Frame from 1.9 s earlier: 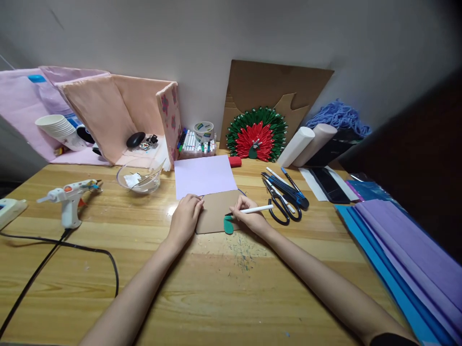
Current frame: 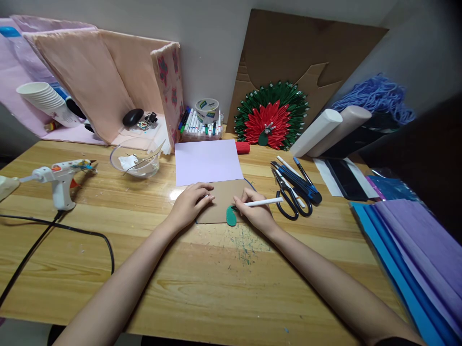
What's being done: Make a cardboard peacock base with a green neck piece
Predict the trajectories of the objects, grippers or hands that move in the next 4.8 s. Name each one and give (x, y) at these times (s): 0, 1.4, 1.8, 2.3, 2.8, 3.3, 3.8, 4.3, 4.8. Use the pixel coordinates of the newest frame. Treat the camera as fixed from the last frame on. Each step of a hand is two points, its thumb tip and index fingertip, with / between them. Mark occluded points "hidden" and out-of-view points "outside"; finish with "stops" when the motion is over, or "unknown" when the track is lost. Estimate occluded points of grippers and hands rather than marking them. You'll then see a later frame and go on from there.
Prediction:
left hand: (213, 197)/(213, 201) (213, 197)/(213, 201) (213, 197)/(213, 202) (213, 197)/(213, 202) (213, 197)/(213, 202) (213, 197)/(213, 202) (213, 197)/(213, 201) (210, 196)/(210, 203) (219, 207)/(219, 212)
right hand: (235, 198)/(245, 208) (234, 199)/(245, 208) (235, 199)/(245, 208) (234, 199)/(245, 208) (235, 199)/(245, 208) (235, 199)/(245, 209) (235, 198)/(245, 208) (242, 197)/(235, 193) (238, 204)/(237, 206)

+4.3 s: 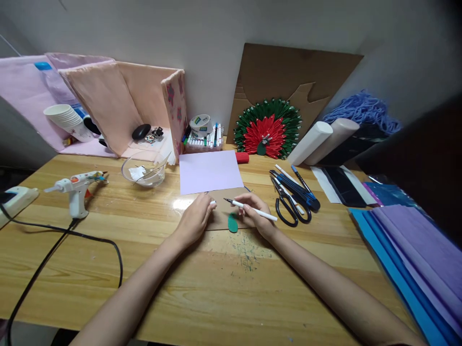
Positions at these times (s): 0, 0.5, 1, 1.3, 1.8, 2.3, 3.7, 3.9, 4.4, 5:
white marker pen: (253, 210) (251, 213) (254, 226) (242, 212) (253, 221) (286, 191) (257, 207) (257, 208) (258, 207) (255, 200)
left hand: (213, 203)/(213, 209) (221, 213)/(221, 218) (225, 222)/(218, 235) (225, 210)/(236, 224) (236, 234)/(239, 237) (203, 195)/(204, 209) (208, 198)/(212, 206) stops
right hand: (243, 204)/(236, 200) (239, 210)/(238, 213) (234, 223)/(236, 228) (235, 213)/(226, 206) (227, 223)/(221, 220) (262, 187)/(261, 184) (235, 204)/(246, 213) (236, 204)/(246, 213) (235, 205)/(246, 214) (238, 208)/(238, 207)

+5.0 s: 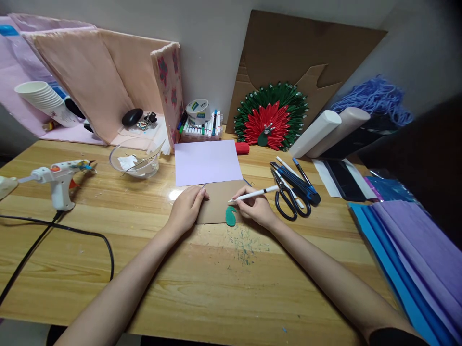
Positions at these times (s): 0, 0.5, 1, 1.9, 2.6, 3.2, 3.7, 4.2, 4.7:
white marker pen: (255, 194) (253, 198) (253, 197) (253, 197) (259, 190) (246, 204) (257, 225) (277, 218) (292, 224)
black smartphone: (344, 180) (344, 180) (344, 180) (344, 180) (344, 180) (344, 180) (344, 180) (344, 180) (343, 167)
left hand: (204, 190)/(209, 200) (204, 191)/(209, 200) (204, 190)/(209, 200) (205, 190)/(209, 200) (215, 202)/(212, 204) (226, 214)/(220, 218) (236, 237)/(233, 250) (270, 239)/(262, 260) (284, 238)/(276, 249)
right hand: (236, 201)/(236, 200) (237, 208)/(238, 209) (237, 207)/(238, 208) (236, 207)/(238, 208) (242, 193)/(239, 192) (236, 208)/(233, 207) (239, 235)/(235, 238) (290, 204)/(279, 187) (329, 175)/(350, 170)

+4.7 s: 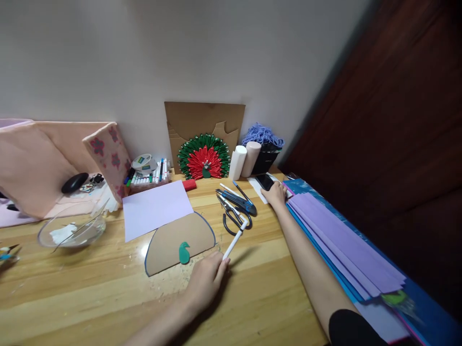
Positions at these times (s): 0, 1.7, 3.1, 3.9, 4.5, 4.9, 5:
right hand: (261, 189)/(272, 183) (266, 184)/(265, 184) (278, 207)/(270, 203) (268, 187)/(268, 181) (262, 183)/(260, 179) stops

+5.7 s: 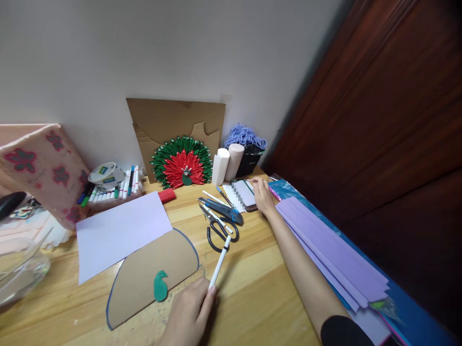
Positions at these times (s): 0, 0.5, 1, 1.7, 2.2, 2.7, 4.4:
black smartphone: (245, 194) (245, 194) (244, 192) (245, 194) (245, 193) (245, 193) (263, 172)
right hand: (255, 184)/(249, 181) (247, 188)/(242, 185) (243, 203)/(253, 190) (242, 205)/(254, 193) (245, 205)/(254, 192) (246, 205)/(255, 192) (243, 189)/(265, 180)

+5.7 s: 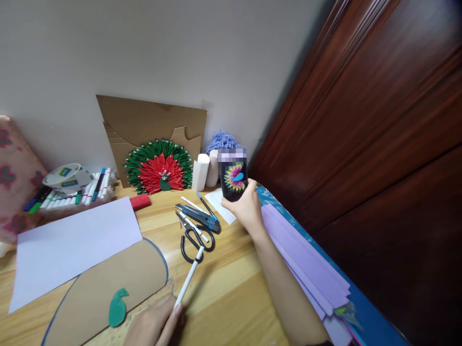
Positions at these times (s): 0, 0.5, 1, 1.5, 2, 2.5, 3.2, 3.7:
black smartphone: (234, 176) (228, 198) (223, 203) (225, 198) (223, 200) stops
right hand: (224, 199)/(242, 183) (230, 214)/(237, 200) (218, 216)/(230, 208) (225, 213)/(235, 201) (221, 214)/(232, 207) (223, 210)/(234, 208) (241, 224)/(234, 220) (230, 213)/(229, 201)

